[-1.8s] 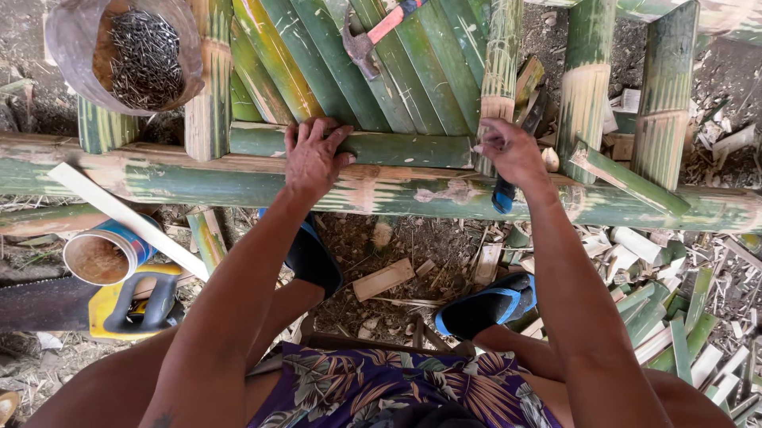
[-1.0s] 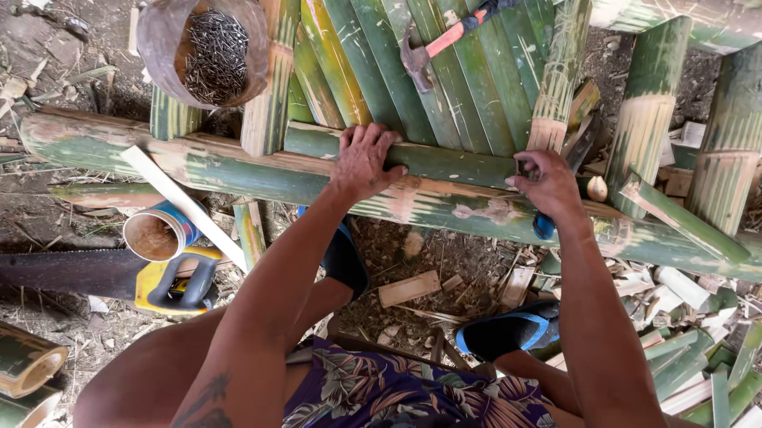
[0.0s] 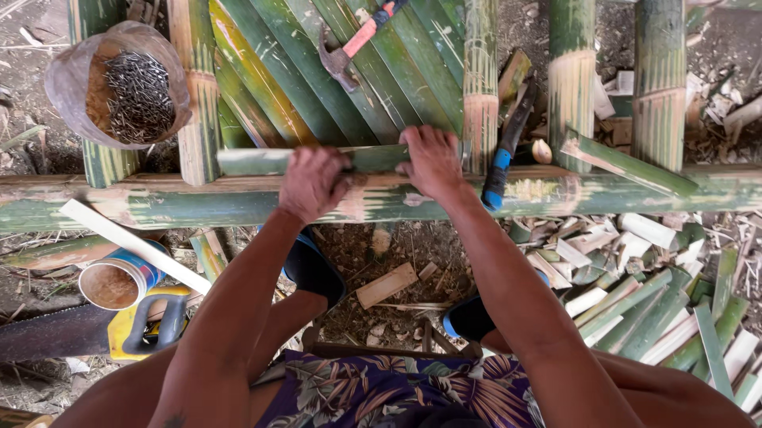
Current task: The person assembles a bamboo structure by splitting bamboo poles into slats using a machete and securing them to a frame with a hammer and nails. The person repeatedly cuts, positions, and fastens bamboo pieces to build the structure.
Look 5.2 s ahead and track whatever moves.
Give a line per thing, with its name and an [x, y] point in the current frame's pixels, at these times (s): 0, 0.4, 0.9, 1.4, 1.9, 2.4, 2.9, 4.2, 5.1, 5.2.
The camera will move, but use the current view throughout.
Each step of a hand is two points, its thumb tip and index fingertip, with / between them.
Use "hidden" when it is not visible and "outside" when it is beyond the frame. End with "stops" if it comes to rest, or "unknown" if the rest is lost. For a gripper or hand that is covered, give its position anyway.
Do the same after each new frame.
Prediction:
green bamboo slat: [337, 160] [382, 146] [434, 312] [460, 324] [463, 325] [462, 325] [453, 326] [425, 316] [399, 295] [410, 279]
machete with blue handle: [508, 140] [508, 140] [566, 173] [618, 236] [571, 215] [553, 205] [551, 206] [544, 208] [541, 203] [546, 203]
left hand: [350, 189]/[348, 166] [349, 115]/[353, 116] [516, 243]/[491, 236] [515, 238]/[497, 273] [529, 234]/[508, 265] [520, 231]/[504, 260] [523, 234]/[504, 252] [514, 249]/[487, 245] [507, 261]/[482, 239] [492, 262]/[470, 235]
right hand: [398, 171]/[405, 140] [461, 176]/[465, 171] [573, 221]/[566, 218] [562, 286]/[586, 281] [555, 273]/[574, 260] [533, 259]/[542, 258] [533, 257]/[553, 250] [531, 256]/[546, 253] [523, 248]/[541, 241] [527, 245]/[538, 242]

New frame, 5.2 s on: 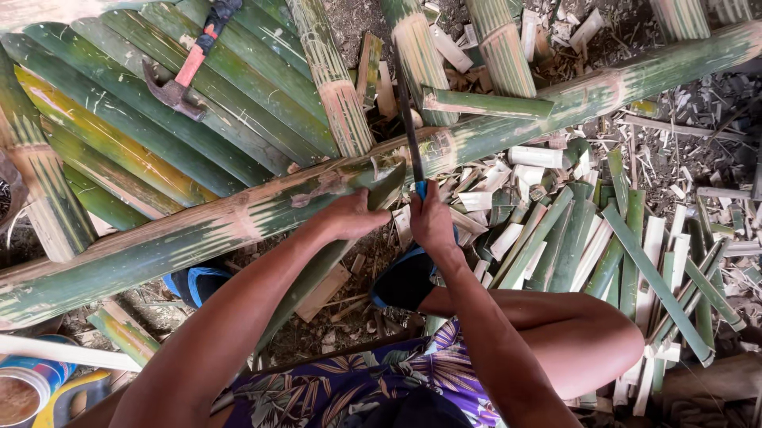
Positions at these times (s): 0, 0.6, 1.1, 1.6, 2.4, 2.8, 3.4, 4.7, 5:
green bamboo slat: [319, 264] [301, 232] [284, 78] [252, 74] [277, 71] [262, 83] [237, 81] [241, 94] [244, 99]
machete with blue handle: [414, 149] [412, 158] [422, 169] [414, 157] [404, 141] [480, 130] [477, 123] [424, 120] [411, 136]
left hand: [383, 219]/[363, 203] [372, 217]/[352, 174] [287, 27]/[225, 20] [373, 119]/[309, 93] [382, 129]/[315, 105] [371, 119]/[317, 104] [351, 105]/[308, 99] [327, 102]/[285, 106] [326, 106]/[283, 112]
right hand: [414, 192]/[424, 187] [431, 193]/[440, 194] [426, 214]/[432, 204] [432, 211]/[443, 190] [413, 191]/[421, 192] [440, 193]/[450, 188] [447, 185]/[457, 180] [422, 182]/[433, 178] [419, 184]/[431, 179]

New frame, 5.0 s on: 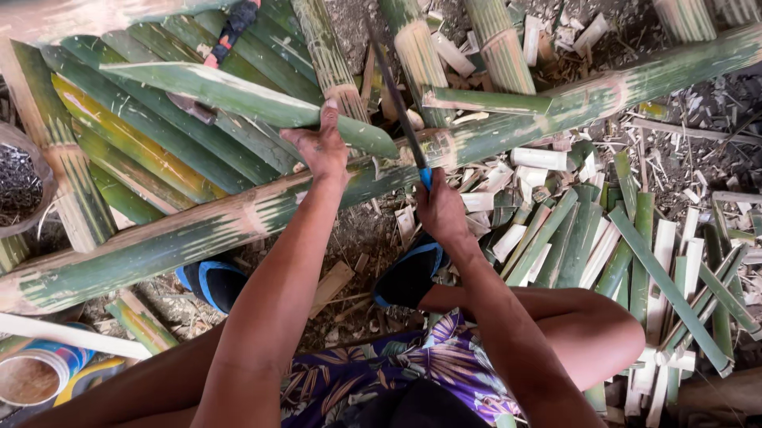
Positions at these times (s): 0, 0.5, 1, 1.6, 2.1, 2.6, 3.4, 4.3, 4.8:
green bamboo slat: [252, 101] [242, 112] [246, 99] [261, 146] [274, 182] [280, 184] [250, 178] [247, 124] [271, 107]
machete with blue handle: [411, 137] [407, 154] [400, 148] [414, 161] [383, 169] [387, 176] [400, 172] [415, 150] [411, 155]
left hand: [329, 107]/[289, 114] [348, 134]/[316, 122] [359, 140]/[330, 118] [351, 151]/[327, 122] [359, 164]/[342, 143] [368, 165]/[343, 143] [340, 163]/[296, 149] [361, 162]/[357, 144] [381, 157]/[369, 142]
right hand: [419, 182]/[431, 177] [417, 198]/[432, 187] [410, 192]/[424, 182] [414, 211]/[429, 195] [404, 211]/[417, 191] [408, 219]/[419, 202] [410, 221]/[423, 204] [430, 200]/[441, 192] [428, 197]/[440, 184]

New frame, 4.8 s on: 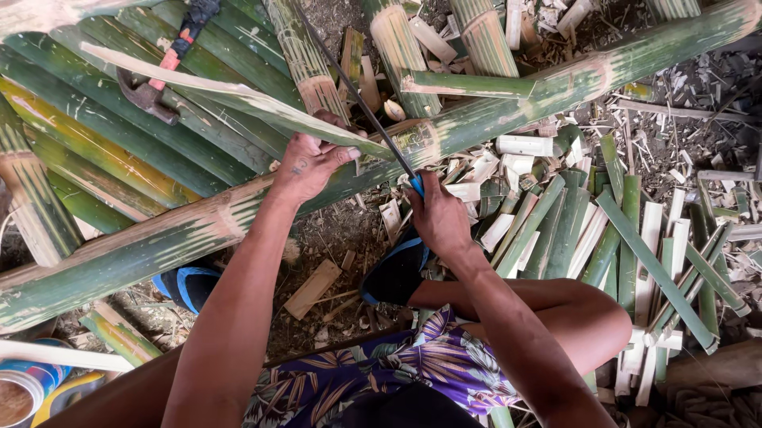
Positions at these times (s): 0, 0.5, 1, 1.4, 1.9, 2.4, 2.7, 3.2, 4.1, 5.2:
green bamboo slat: [240, 100] [259, 75] [250, 74] [238, 65] [229, 74] [228, 71] [219, 76] [223, 81] [213, 83] [223, 120]
machete with blue handle: [392, 145] [394, 140] [395, 139] [392, 132] [407, 129] [392, 140] [410, 125] [390, 140] [401, 134] [395, 134]
left hand: [360, 148]/[346, 133] [365, 150]/[353, 121] [356, 142]/[352, 121] [354, 138]/[344, 121] [351, 135]/[321, 82] [347, 132]/[324, 92] [340, 130]/[334, 129] [339, 129]/[325, 121] [325, 130]/[304, 135] [335, 141]/[330, 149]
right hand: [411, 188]/[423, 174] [409, 184]/[424, 177] [410, 183]/[424, 175] [407, 178]/[420, 175] [408, 182]/[421, 178] [406, 178]/[417, 171] [405, 176]/[417, 175] [400, 183]/[412, 177] [403, 179]/[415, 176] [396, 175]/[392, 186]

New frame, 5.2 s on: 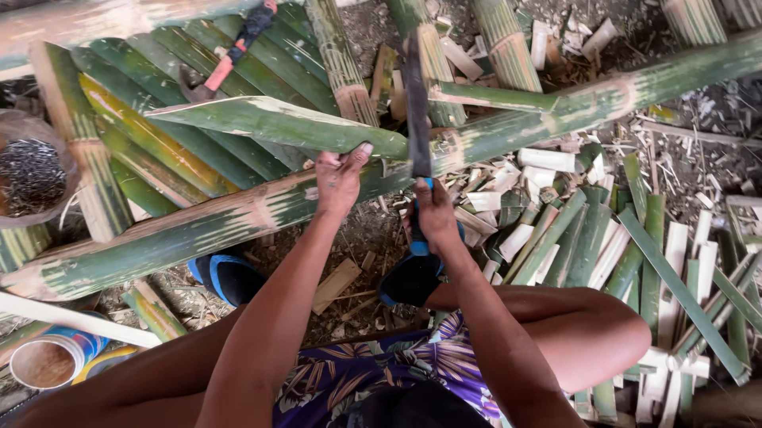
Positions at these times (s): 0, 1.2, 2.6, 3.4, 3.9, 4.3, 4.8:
green bamboo slat: [280, 124] [243, 130] [184, 188] outside stops
machete with blue handle: [420, 149] [418, 170] [398, 131] stops
claw hammer with red and black handle: [224, 68] [224, 68] [224, 68] [174, 125] [167, 252] [239, 213] [378, 136]
left hand: [366, 151]/[362, 158] [331, 149]/[313, 139] [228, 189]/[215, 166] [30, 343]/[46, 351] [88, 351]/[87, 348] [25, 361]/[27, 350] [224, 162]/[225, 154]
right hand: [422, 185]/[417, 195] [421, 208]/[427, 210] [314, 157]/[308, 136] [119, 199]/[109, 167] [49, 301]/[60, 271] [163, 224]/[166, 207] [339, 131]/[341, 123]

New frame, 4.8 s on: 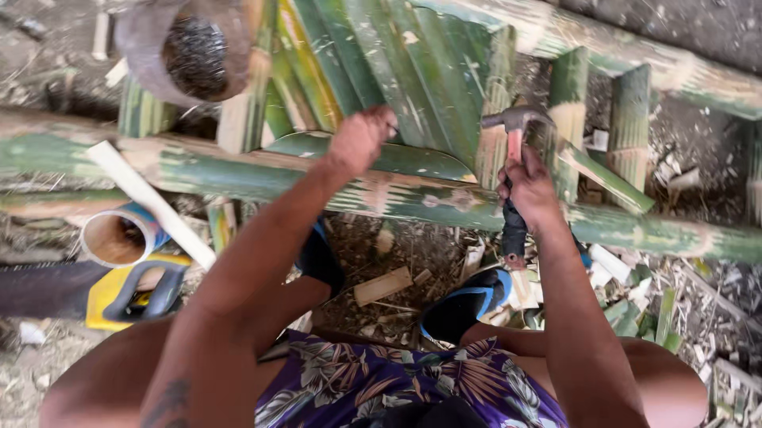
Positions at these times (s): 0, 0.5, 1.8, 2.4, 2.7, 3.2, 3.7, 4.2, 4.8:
green bamboo slat: [375, 158] [376, 149] [368, 150] [367, 150] [363, 150] [362, 149] [364, 159] [365, 153] [359, 153]
claw hammer with red and black handle: [514, 178] [504, 220] [483, 181] [481, 174] [472, 176] [482, 159] [480, 183] [510, 151] [477, 177]
small metal nail: [392, 127] [436, 164] [430, 158] [429, 159] [429, 156] [428, 156] hidden hidden hidden
left hand: [387, 133]/[392, 127] [437, 171]/[438, 164] [435, 169]/[433, 162] [438, 170]/[434, 163] [439, 167]/[433, 159] [434, 170]/[431, 164] [417, 167]/[431, 137] [416, 171]/[429, 140] [411, 170]/[424, 140]
right hand: [506, 162]/[506, 155] [511, 202]/[512, 183] [486, 188]/[498, 143] [483, 174]/[491, 129] [482, 179]/[483, 137] [482, 171]/[481, 134] [489, 169]/[496, 129] [503, 160]/[525, 122] [475, 187]/[478, 148]

